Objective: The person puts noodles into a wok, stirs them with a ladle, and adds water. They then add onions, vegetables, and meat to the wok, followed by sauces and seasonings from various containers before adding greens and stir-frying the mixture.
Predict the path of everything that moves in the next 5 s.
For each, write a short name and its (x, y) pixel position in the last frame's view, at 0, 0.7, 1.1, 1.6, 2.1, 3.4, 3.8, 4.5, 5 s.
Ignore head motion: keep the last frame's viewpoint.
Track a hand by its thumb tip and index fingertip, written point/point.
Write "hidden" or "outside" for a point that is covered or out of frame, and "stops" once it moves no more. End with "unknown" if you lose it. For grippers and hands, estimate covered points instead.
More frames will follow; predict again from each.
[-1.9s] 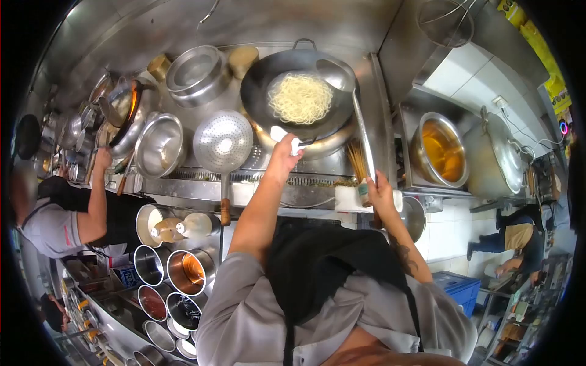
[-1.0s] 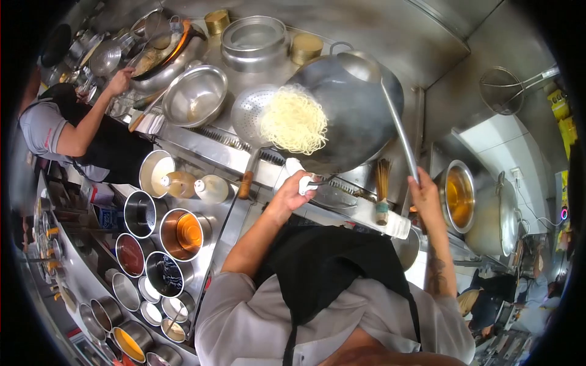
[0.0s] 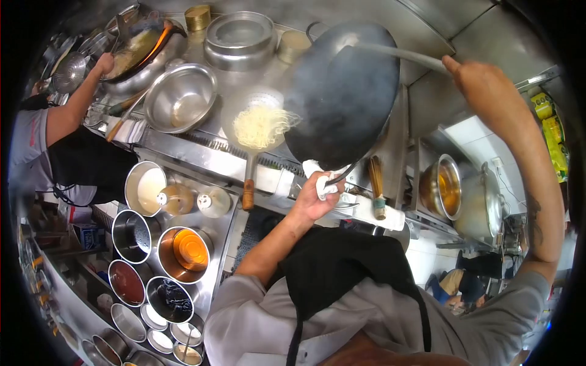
black wok: (342, 96) (352, 112) (349, 100) (350, 99) stops
long steel ladle: (394, 52) (444, 117) (474, 178) (465, 212) (462, 214) (419, 132) (403, 155) (401, 155) (389, 166)
small white cloth: (320, 178) (343, 170) (345, 142) (345, 139) (279, 160) (272, 177) stops
left hand: (327, 173)/(337, 173) (353, 167)/(353, 170) (355, 140)/(354, 141) (356, 133)/(352, 135) (295, 170)/(281, 158) (344, 240)/(343, 225) (351, 243)/(349, 222) (325, 252)/(320, 243) outside
right hand: (465, 78)/(458, 68) (471, 174)/(473, 162) (455, 226)/(455, 219) (451, 243)/(451, 238) (452, 243)/(448, 240) (425, 181)/(427, 168) (426, 198)/(424, 184) (412, 193)/(409, 187) (394, 192)/(393, 191)

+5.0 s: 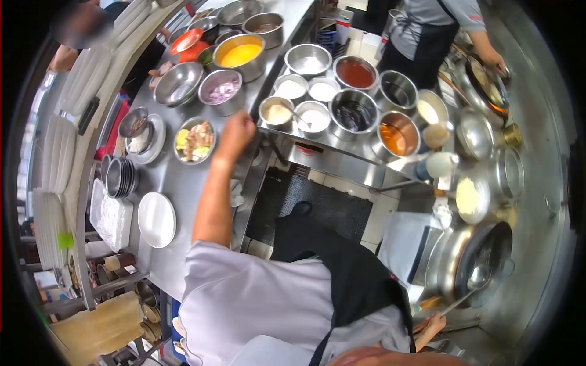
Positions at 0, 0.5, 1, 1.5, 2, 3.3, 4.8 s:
long steel ladle: (461, 300) (462, 295) (463, 289) (464, 283) (464, 285) (466, 291) (479, 292)
handful of sliced red onion: hidden hidden hidden hidden (234, 89) (230, 67) (500, 272)
left hand: (252, 122)/(251, 121) (226, 97)/(226, 85) (226, 94)/(229, 84) (228, 88)/(229, 81) (232, 89)/(233, 81) (238, 67)/(239, 66) (515, 259)/(517, 261)

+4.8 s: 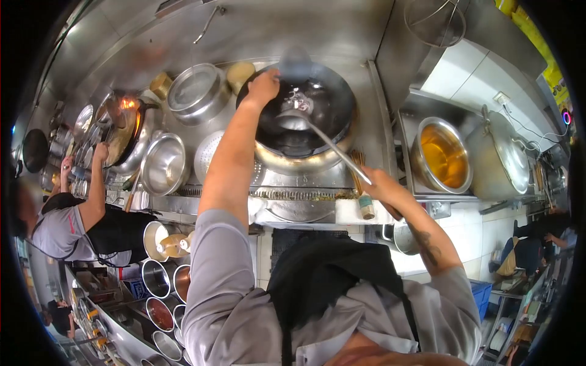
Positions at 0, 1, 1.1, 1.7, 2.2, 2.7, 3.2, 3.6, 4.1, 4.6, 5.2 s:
long steel ladle: (328, 142) (319, 129) (330, 115) (319, 119) (329, 128) (327, 123) (329, 115) (323, 142) (333, 131) (321, 123) (325, 148)
handful of sliced red onion: (297, 101) (292, 108) (294, 110) (289, 122) (304, 118) (298, 119) (300, 113) (305, 116) hidden hidden hidden
left hand: (274, 82)/(276, 73) (309, 156)/(305, 158) (310, 155)/(306, 156) (339, 249)/(337, 241) (354, 227)/(354, 214) (353, 232)/(354, 218) (354, 239)/(349, 226) (352, 236)/(349, 225) (328, 257)/(323, 252) (273, 363)/outside outside
right hand: (364, 183)/(360, 172) (347, 162)/(346, 159) (351, 151)/(351, 147) (344, 146)/(344, 139) (355, 157)/(354, 147) (355, 151)/(352, 141) (350, 142)/(350, 134) (363, 169)/(362, 164) (364, 159)/(362, 155) (343, 139)/(345, 138) (340, 158)/(347, 160)

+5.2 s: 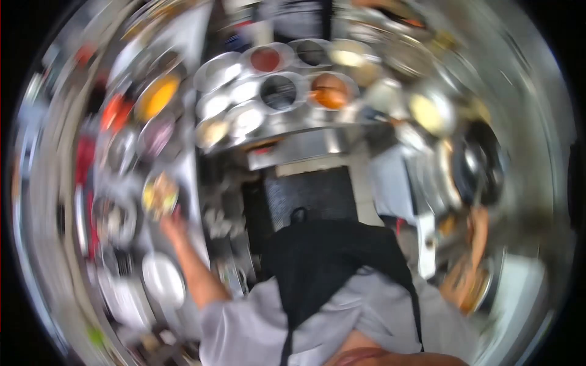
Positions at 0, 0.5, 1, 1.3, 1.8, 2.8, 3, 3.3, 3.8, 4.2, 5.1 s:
long steel ladle: (478, 194) (489, 183) (490, 197) (488, 181) (501, 194) (511, 200) (502, 189) (477, 149) (376, 118) (364, 114) (412, 115)
small steel bowl: (160, 196) (224, 140) (433, 111) (477, 119) (501, 147) (506, 143) (492, 142) (421, 129) (171, 191) (152, 185) (152, 185)
chopped vegetables and meat: (160, 195) (223, 140) (423, 107) (463, 112) (488, 149) (476, 169) stops
left hand: (165, 210)/(166, 205) (219, 174)/(218, 169) (420, 117)/(417, 108) (462, 112)/(462, 109) (488, 142)/(488, 141) (491, 143)/(491, 142) (474, 146)/(474, 144) (396, 142)/(396, 136) (179, 206)/(181, 205) (206, 182)/(214, 182) (298, 175)/(298, 177)
right hand: (473, 207)/(473, 213) (480, 202)/(480, 202) (477, 218)/(476, 215) (476, 204)/(476, 203) (486, 206)/(483, 208) (487, 228)/(487, 221) (480, 229)/(479, 219) (467, 221)/(463, 205) (396, 165)/(391, 152) (382, 147)/(379, 144) (424, 148)/(415, 143)

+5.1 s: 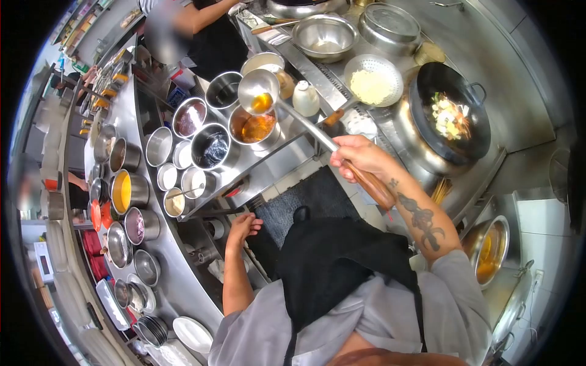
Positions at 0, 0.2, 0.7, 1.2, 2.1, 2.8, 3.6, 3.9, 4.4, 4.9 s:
long steel ladle: (307, 124) (334, 117) (483, 141) (484, 163) (401, 303) (403, 302) (418, 323) (428, 318) (484, 206) (496, 182)
large white towel: (371, 185) (371, 185) (365, 178) (359, 171) (362, 180) (360, 170) stops
left hand: (252, 216)/(255, 215) (274, 210)/(276, 209) (329, 188)/(326, 178) (354, 159)/(348, 153) (326, 183)/(328, 162) (320, 194)/(322, 175) (380, 232)/(395, 223) (383, 227)/(392, 220) (384, 230)/(394, 222) (349, 179)/(346, 175)
right hand: (337, 155)/(326, 152) (376, 147)/(358, 144) (476, 177)/(473, 169) (461, 192)/(471, 190) (375, 309)/(377, 310) (388, 310)/(386, 307) (396, 344)/(395, 337) (408, 351)/(404, 342) (480, 244)/(473, 232) (468, 221)/(480, 216)

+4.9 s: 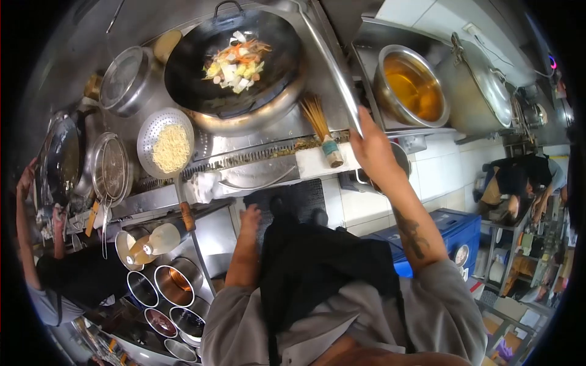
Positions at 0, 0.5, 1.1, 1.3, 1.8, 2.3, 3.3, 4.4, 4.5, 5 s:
long steel ladle: (330, 62) (415, 208) (407, 212) (421, 218) (413, 219) (303, 71) (284, 115) (253, 158) (245, 162) (194, 236)
large white towel: (252, 188) (257, 192) (261, 204) (256, 203) (257, 202) (261, 205) (257, 185) stops
small metal spoon: hidden hidden hidden hidden hidden hidden (223, 348) outside outside (204, 365)
left hand: (257, 206)/(252, 203) (253, 207)/(247, 204) (262, 240)/(257, 240) (256, 242)/(250, 239) (263, 244)/(260, 246) (266, 261)/(261, 261) (225, 358)/(226, 356) outside outside outside
right hand: (356, 135)/(361, 111) (408, 261)/(415, 250) (402, 232)/(400, 234) (418, 243)/(414, 242) (437, 264)/(422, 257) (322, 126)/(322, 111) (305, 148)/(309, 149) (285, 192)/(287, 188) (282, 198)/(282, 191) (250, 254)/(250, 251)

